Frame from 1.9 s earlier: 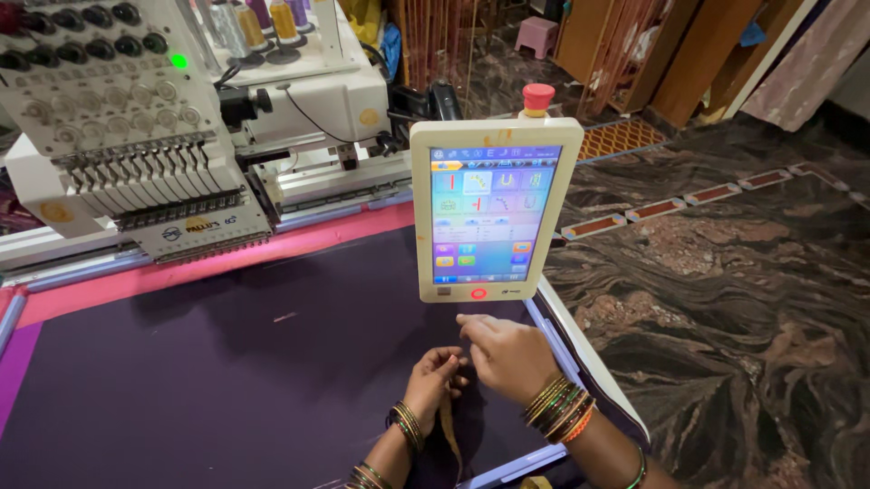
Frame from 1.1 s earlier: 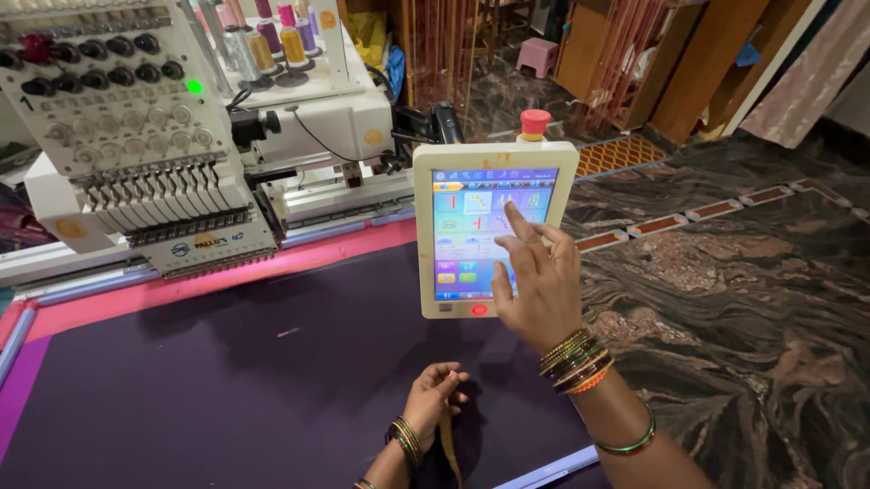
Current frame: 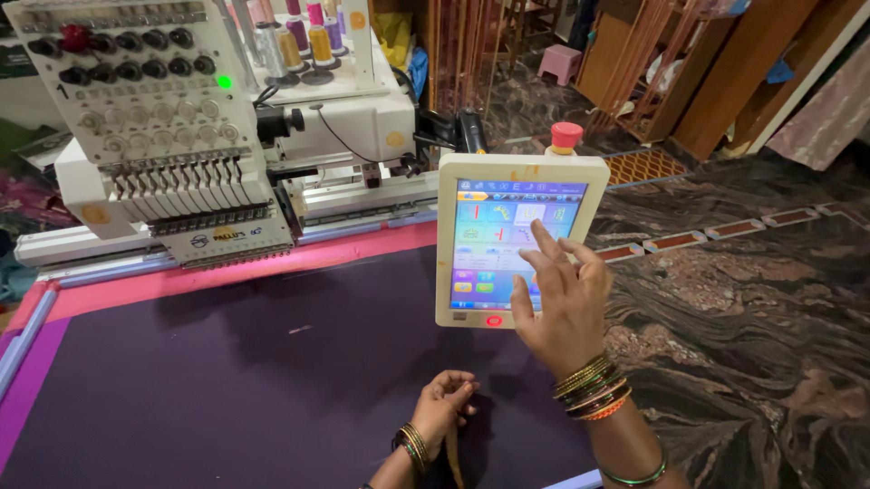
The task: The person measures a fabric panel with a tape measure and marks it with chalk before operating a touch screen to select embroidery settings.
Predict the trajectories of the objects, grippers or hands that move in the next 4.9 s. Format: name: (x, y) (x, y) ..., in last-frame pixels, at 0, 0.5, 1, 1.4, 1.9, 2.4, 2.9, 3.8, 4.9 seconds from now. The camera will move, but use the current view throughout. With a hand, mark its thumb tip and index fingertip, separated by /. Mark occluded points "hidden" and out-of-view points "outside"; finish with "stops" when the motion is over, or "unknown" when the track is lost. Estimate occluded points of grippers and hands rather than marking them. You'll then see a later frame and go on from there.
yellow tape measure: (453, 458) (451, 457) (452, 457) (451, 462) (455, 473) (455, 470) (451, 463) (459, 476) (457, 468)
right hand: (518, 280)/(525, 252) (500, 273)/(507, 246) (491, 264)/(498, 237) (516, 270)/(506, 244) (528, 360)/(524, 336) (525, 353)/(526, 332) (490, 350)/(490, 325) (469, 379)/(465, 348) (499, 325)/(507, 294)

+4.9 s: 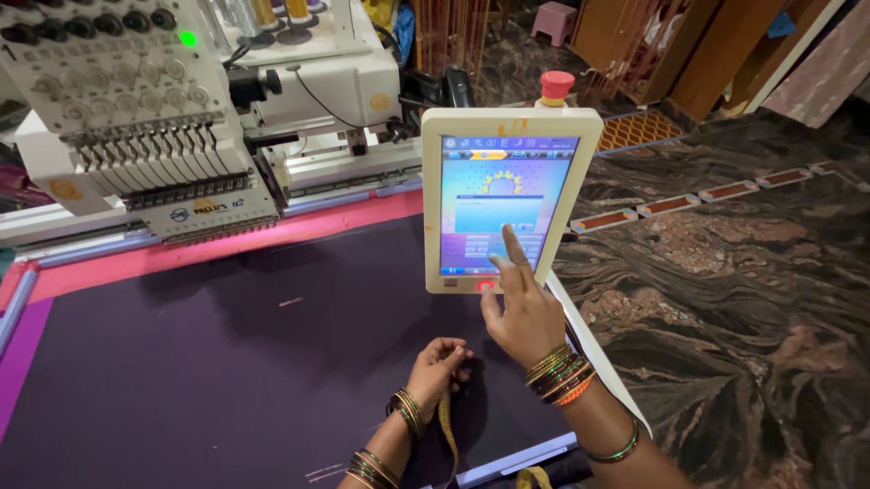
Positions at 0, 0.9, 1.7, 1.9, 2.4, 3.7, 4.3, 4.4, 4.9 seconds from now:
right hand: (488, 291)/(495, 259) (496, 341)/(502, 309) (496, 326)/(505, 294) (484, 323)/(492, 289) (478, 317)/(484, 280) (498, 244)/(509, 218) (479, 349)/(476, 326) (477, 363)/(472, 334) (476, 363)/(471, 345)

